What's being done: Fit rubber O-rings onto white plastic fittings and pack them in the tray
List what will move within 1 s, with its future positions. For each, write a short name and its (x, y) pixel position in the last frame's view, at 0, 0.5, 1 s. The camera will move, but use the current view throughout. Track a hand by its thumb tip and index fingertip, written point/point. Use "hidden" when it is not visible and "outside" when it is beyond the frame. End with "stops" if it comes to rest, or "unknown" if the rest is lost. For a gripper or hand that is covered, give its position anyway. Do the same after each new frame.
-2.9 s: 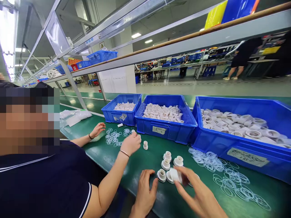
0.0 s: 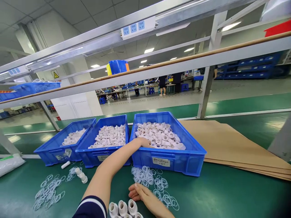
left hand: (156, 144)/(151, 145) (152, 148)/(150, 146) (152, 152)/(152, 150)

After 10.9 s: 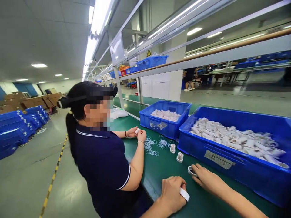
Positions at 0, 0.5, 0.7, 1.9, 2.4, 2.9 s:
white plastic ring nut: (192, 171) (204, 175) (193, 161) hidden hidden hidden
white plastic ring nut: (184, 194) (180, 202) (180, 202) (177, 199) (183, 184) hidden
left hand: (183, 188)/(186, 185) (175, 202)/(183, 201) (175, 200)/(183, 201) (174, 198)/(178, 189) (176, 195)/(176, 183) (172, 188)/(175, 184)
right hand: (193, 175)/(189, 172) (203, 177)/(197, 171) (190, 161)/(190, 159) (197, 208)/(194, 203) (182, 187)/(183, 185) (167, 149)/(168, 146)

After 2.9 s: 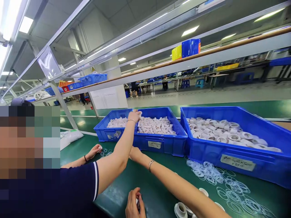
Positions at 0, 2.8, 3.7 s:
white flanged fitting: (218, 212) (218, 212) outside

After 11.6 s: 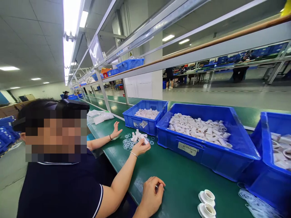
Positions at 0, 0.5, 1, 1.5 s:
left hand: (150, 145)/(150, 152) (158, 143)/(158, 150) (160, 144)/(161, 150) (161, 151)/(166, 157)
right hand: (148, 180)/(145, 189) (145, 186)/(144, 195) (135, 185)/(137, 192) (140, 181)/(141, 191)

